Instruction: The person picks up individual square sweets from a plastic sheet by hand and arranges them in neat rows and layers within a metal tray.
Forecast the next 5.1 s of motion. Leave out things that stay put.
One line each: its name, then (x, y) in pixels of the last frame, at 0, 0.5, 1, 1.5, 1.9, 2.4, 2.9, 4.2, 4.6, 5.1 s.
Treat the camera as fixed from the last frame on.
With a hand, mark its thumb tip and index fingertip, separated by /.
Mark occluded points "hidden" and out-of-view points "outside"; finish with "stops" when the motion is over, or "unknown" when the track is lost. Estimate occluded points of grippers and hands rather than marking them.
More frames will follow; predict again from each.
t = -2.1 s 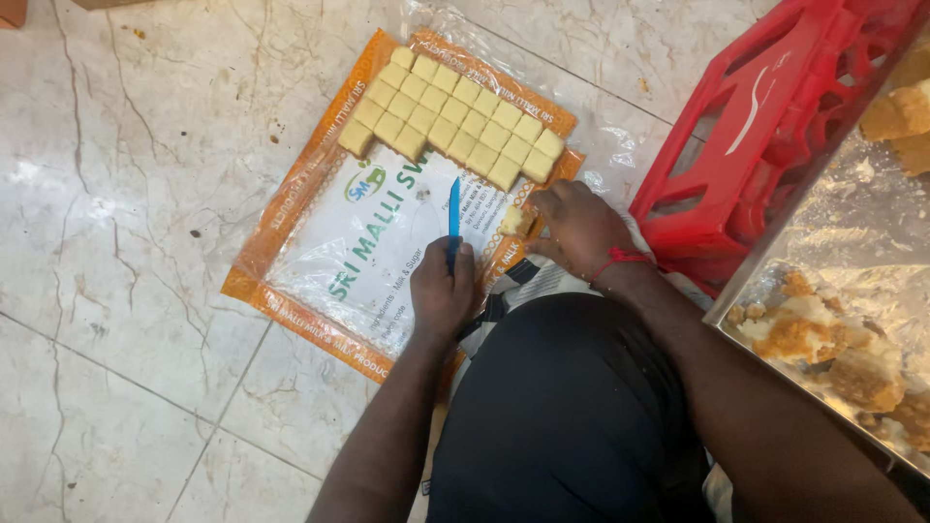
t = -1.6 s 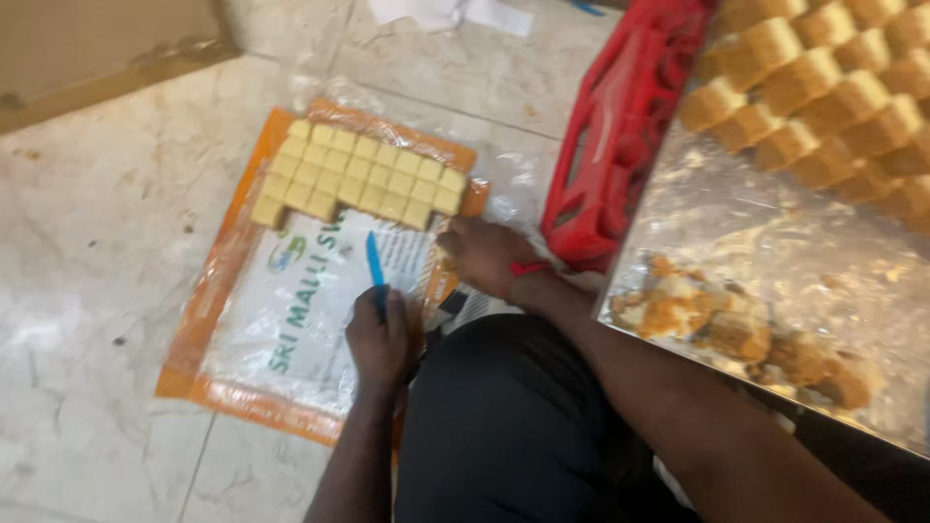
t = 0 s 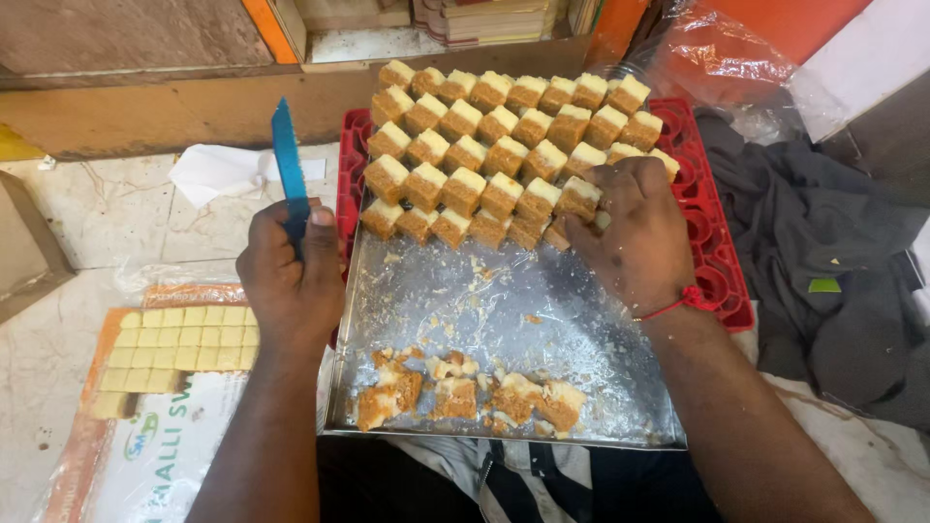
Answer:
blue plastic knife: (292, 177) (296, 183) (330, 196) (351, 204) (329, 213) (212, 397) (259, 396) (270, 404) (262, 405) (256, 409)
square yellow and brown sweet: (256, 366) (256, 366) (256, 366) (256, 366) (256, 366) (256, 366) (256, 366) (315, 392) (299, 395) (301, 380)
left hand: (321, 211)/(311, 214) (324, 219)/(316, 219) (339, 228)/(328, 230) (353, 245)/(342, 250) (339, 243)/(319, 242) (220, 422)/(213, 422) (265, 432)/(262, 427) (270, 432)/(263, 413) (269, 427)/(260, 413) (261, 429)/(257, 421)
right hand: (569, 222)/(593, 177) (546, 260)/(562, 183) (617, 215)/(639, 192) (644, 212)/(651, 207) (614, 302)/(620, 277) (384, 513)/(368, 466) (311, 366)/(305, 354) (340, 389)/(325, 366) (325, 405)/(292, 387) (314, 391)/(301, 369)

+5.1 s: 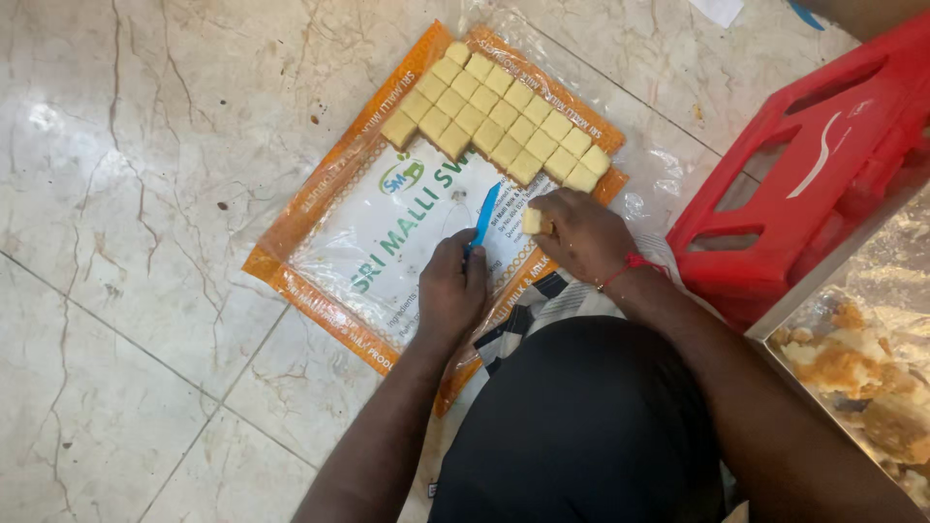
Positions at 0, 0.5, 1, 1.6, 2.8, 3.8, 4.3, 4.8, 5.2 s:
blue plastic knife: (482, 222) (474, 222) (475, 221) (477, 223) (476, 231) outside outside outside outside
square yellow and brown sweet: (535, 221) (533, 233) (537, 223) (539, 218) (536, 207) outside outside outside outside
left hand: (479, 248)/(474, 234) (472, 247)/(465, 233) (473, 246)/(465, 233) (475, 246)/(467, 236) (475, 247)/(462, 230) outside outside outside (924, 188)/(918, 155)
right hand: (535, 240)/(535, 206) (530, 253)/(528, 212) (542, 242)/(543, 205) (540, 236)/(540, 195) (537, 250)/(536, 175) outside outside outside outside

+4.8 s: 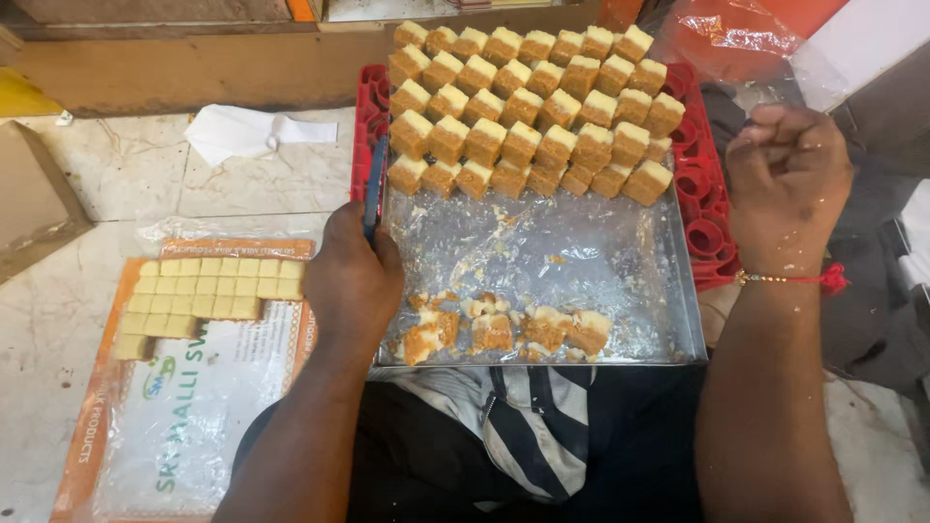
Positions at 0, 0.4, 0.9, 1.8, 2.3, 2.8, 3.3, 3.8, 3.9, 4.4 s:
blue plastic knife: (375, 189) (291, 192) (226, 352) (257, 348) (255, 345) (209, 374) (208, 380) (199, 381) stops
square yellow and brown sweet: (274, 320) (274, 320) (274, 320) (274, 320) (281, 323) (320, 339) (288, 370) (274, 338) (276, 343) (279, 346)
left hand: (381, 229)/(359, 206) (304, 228)/(293, 218) (233, 376)/(229, 376) (257, 376)/(255, 370) (252, 379)/(259, 366) (214, 393)/(208, 379) (210, 395)/(219, 382) (204, 398)/(212, 389) stops
right hand: (742, 141)/(764, 120) (637, 219)/(656, 205) (278, 351)/(267, 329) (273, 364)/(299, 334) (280, 357)/(273, 342) (323, 349)/(322, 330) (294, 384)/(256, 370) (260, 361)/(248, 333) (261, 365)/(249, 335) (252, 358)/(255, 332)

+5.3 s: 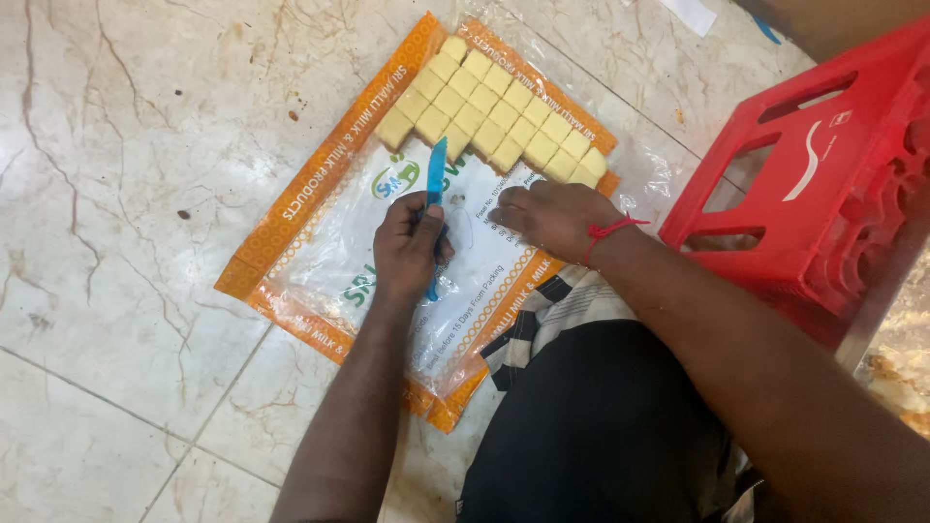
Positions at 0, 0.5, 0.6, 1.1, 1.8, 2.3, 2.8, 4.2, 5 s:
blue plastic knife: (434, 187) (434, 187) (437, 187) (445, 164) outside outside outside outside outside
square yellow and brown sweet: (509, 212) (507, 219) (516, 222) (689, 265) outside outside outside outside outside
left hand: (436, 208)/(436, 202) (435, 210)/(436, 205) (438, 209)/(439, 204) (446, 189)/(440, 183) outside outside outside (904, 125)/(866, 120) (917, 139)/(888, 128)
right hand: (529, 235)/(496, 219) (520, 234)/(504, 210) (523, 239)/(510, 208) (649, 303)/(674, 223) outside outside outside outside outside

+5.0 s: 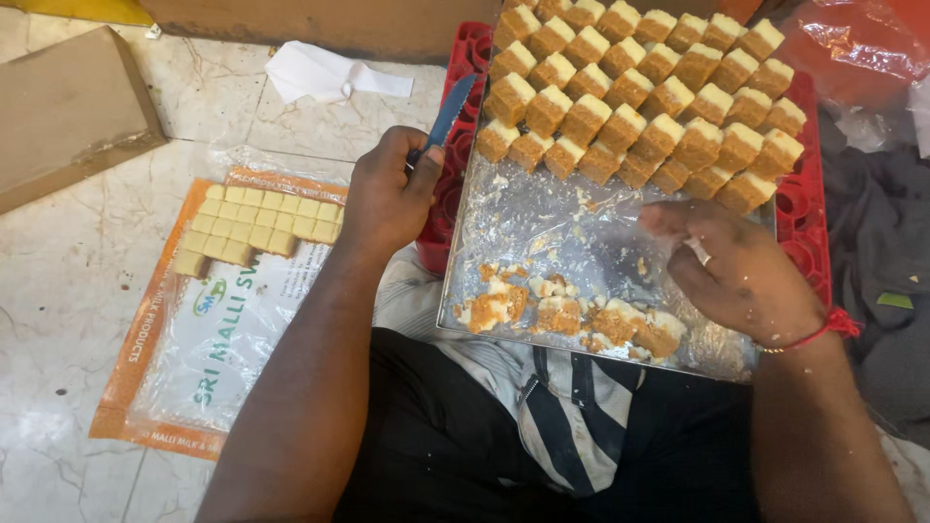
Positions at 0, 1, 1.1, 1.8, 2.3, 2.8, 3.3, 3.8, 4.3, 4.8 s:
blue plastic knife: (445, 121) (259, 217) (288, 246) (342, 249) (353, 262) (360, 270) (315, 276) (310, 279) stops
square yellow and brown sweet: hidden (364, 243) (364, 243) (364, 243) (364, 243) (376, 251) (368, 280) (362, 274) stops
left hand: (439, 151)/(428, 151) (269, 239)/(263, 243) (293, 267)/(289, 270) (345, 284)/(336, 286) (353, 284)/(344, 284) (355, 291)/(352, 289) (319, 294)/(319, 296) stops
right hand: (664, 255)/(647, 216) (482, 402)/(464, 367) (409, 350)/(400, 312) (374, 265)/(364, 242) (367, 272)/(364, 240) (376, 270)/(386, 242) (378, 297)/(370, 257) (364, 289)/(359, 261) (355, 286)/(355, 245) (359, 284)/(360, 256)

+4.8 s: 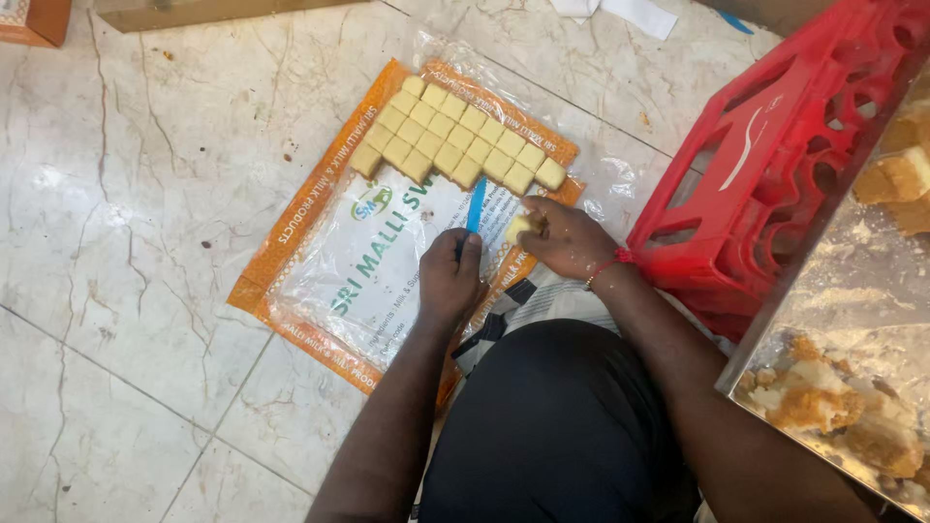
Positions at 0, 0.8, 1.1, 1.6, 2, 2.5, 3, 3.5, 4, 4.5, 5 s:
blue plastic knife: (474, 214) (473, 213) (474, 212) (470, 212) (468, 209) (465, 204) (468, 185) outside outside outside outside
square yellow and brown sweet: (520, 228) (522, 220) (529, 217) (533, 217) (531, 215) (533, 213) (522, 230) (898, 241) (877, 178) (879, 163) (868, 161)
left hand: (475, 236)/(472, 241) (475, 235)/(469, 238) (474, 235)/(470, 240) (471, 235)/(469, 239) (470, 234)/(469, 238) (467, 229)/(464, 233) (471, 210)/(470, 214) (744, 70)/(721, 73) outside/(801, 6) outside/(788, 1) outside/(779, 9)
right hand: (523, 237)/(531, 201) (518, 248)/(530, 201) (526, 228)/(534, 200) (530, 221)/(540, 194) (533, 240)/(530, 197) (534, 236)/(532, 200) (509, 263)/(522, 208) (860, 276)/(927, 203) (841, 205)/(927, 144) (845, 187)/outside (836, 187)/outside

